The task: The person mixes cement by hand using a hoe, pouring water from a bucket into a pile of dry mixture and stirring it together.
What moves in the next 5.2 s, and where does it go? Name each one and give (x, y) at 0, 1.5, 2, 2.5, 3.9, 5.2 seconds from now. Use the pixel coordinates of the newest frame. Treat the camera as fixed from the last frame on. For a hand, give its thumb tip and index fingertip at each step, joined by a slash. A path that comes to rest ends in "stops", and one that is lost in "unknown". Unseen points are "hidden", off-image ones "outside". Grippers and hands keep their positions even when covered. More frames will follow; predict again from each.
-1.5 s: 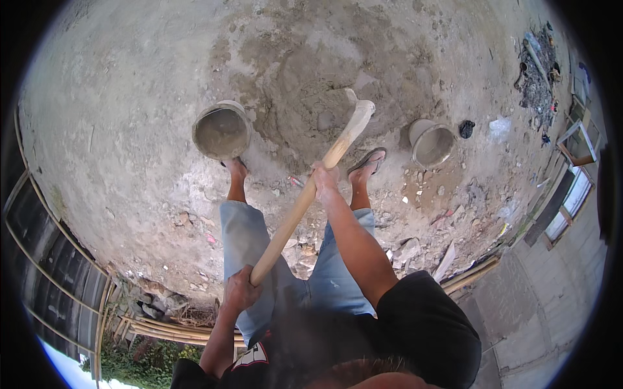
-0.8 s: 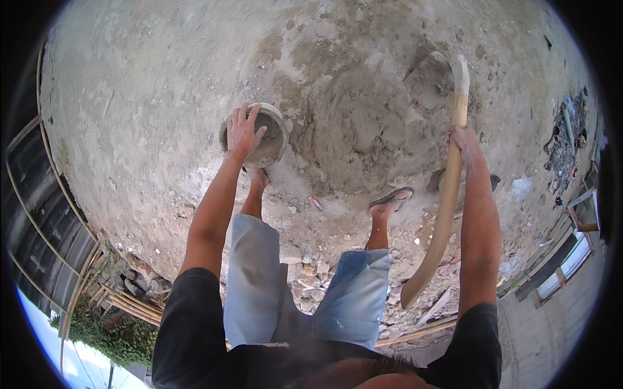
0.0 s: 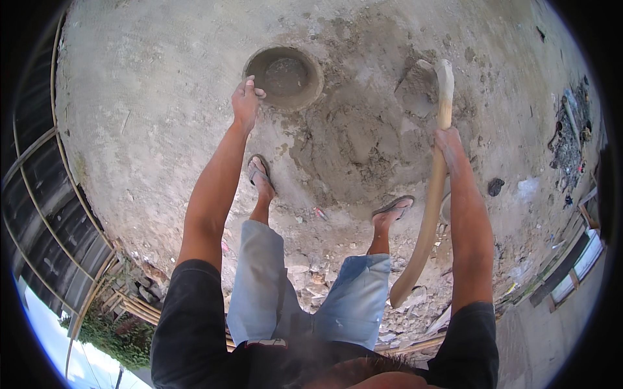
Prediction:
hoe with wooden handle: (439, 173) (380, 219) (393, 233) (248, 193) (399, 221) (375, 222)
left hand: (255, 84)/(257, 82) (352, 303)/(344, 280) (350, 365)/(359, 323) (187, 279)/(187, 271) (330, 274)/(331, 259) (377, 322)/(370, 310)
right hand: (432, 129)/(434, 134) (384, 177)/(385, 179) (394, 173)/(395, 175) (262, 164)/(280, 159) (419, 186)/(418, 187) (368, 186)/(375, 184)

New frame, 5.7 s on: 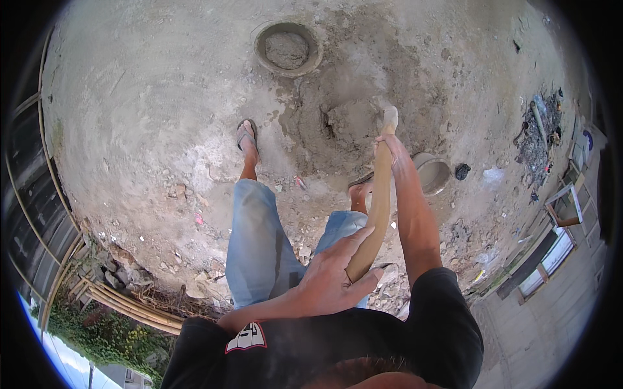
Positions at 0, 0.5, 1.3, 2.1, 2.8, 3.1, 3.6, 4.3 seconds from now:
hoe with wooden handle: (383, 175) (239, 129) (352, 148) (256, 152) (280, 210) (322, 232) (353, 127) (358, 107)
left hand: (372, 272)/(363, 227) (136, 202)/(139, 194) (367, 245)/(360, 238) (132, 219)/(136, 211) (125, 195)/(130, 181) (302, 156)/(314, 154) (387, 20)/(385, 27) outside
right hand: (376, 137)/(377, 140) (263, 103)/(273, 104) (342, 120)/(351, 116) (287, 123)/(295, 124) (318, 190)/(318, 192) (333, 227)/(333, 226) (351, 137)/(343, 138) (356, 115)/(352, 118)

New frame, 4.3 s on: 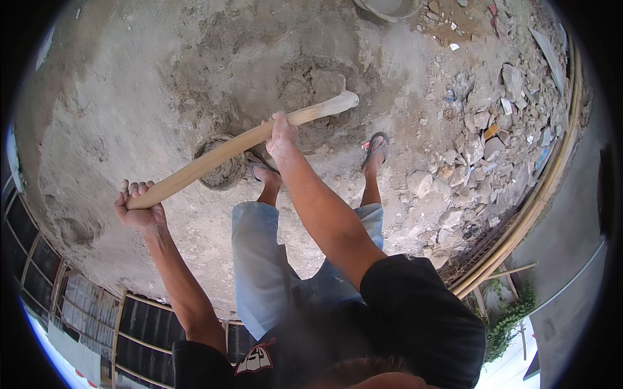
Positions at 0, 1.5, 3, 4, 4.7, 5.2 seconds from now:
hoe with wooden handle: (255, 137) (314, 99) (298, 89) (330, 65) (345, 74) (349, 74)
pale bucket with wire handle: (387, 7) (387, 7) (385, 118) (418, 116) (508, 157) (520, 169)
left hand: (120, 193)/(126, 183) (184, 224)/(180, 214) (168, 138)/(162, 120) (147, 106)/(143, 92) (180, 126)/(185, 118) (205, 115)/(198, 99)
right hand: (276, 112)/(283, 112) (404, 3)/(421, 2) (380, 139)/(387, 144) (443, 130)/(433, 147) (523, 136)/(520, 144) (515, 149)/(516, 147)

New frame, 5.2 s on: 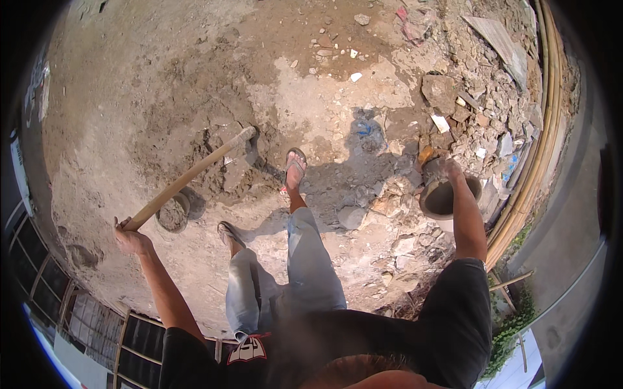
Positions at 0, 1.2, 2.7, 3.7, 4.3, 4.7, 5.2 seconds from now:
hoe with wooden handle: (200, 168) (175, 209) (214, 233) (197, 210) (209, 243) (185, 205) (198, 215)
pale bucket with wire handle: (448, 194) (370, 153) (262, 129) stops
left hand: (116, 226)/(115, 216) (137, 276)/(133, 266) (179, 301)/(177, 293) (195, 274)/(199, 270) (221, 309)/(217, 308) (236, 267)/(235, 262) (268, 269)/(267, 262)
right hand: (437, 172)/(442, 169) (329, 119)/(332, 119) (224, 204)/(229, 201) (199, 167)/(203, 165) (205, 217)/(210, 209) (165, 185)/(168, 174) (178, 208)/(177, 195)

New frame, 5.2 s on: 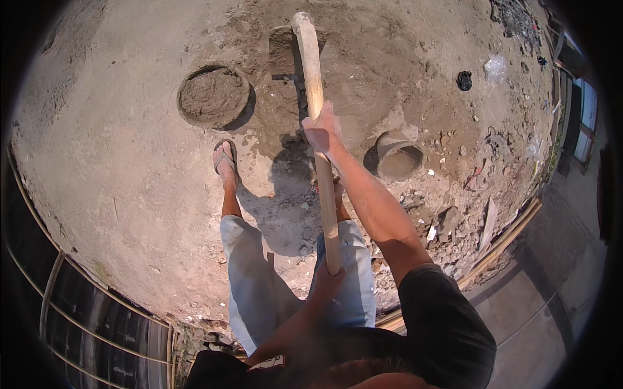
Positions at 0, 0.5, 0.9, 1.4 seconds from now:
hoe with wooden handle: (321, 156) (363, 171) (366, 146) (285, 195)
left hand: (343, 269)/(336, 260) (337, 278)/(331, 266) (309, 213)/(307, 201) (209, 288)/(205, 281)
right hand: (307, 120)/(322, 110) (363, 132)/(367, 130) (386, 107)/(386, 111) (300, 163)/(309, 162)

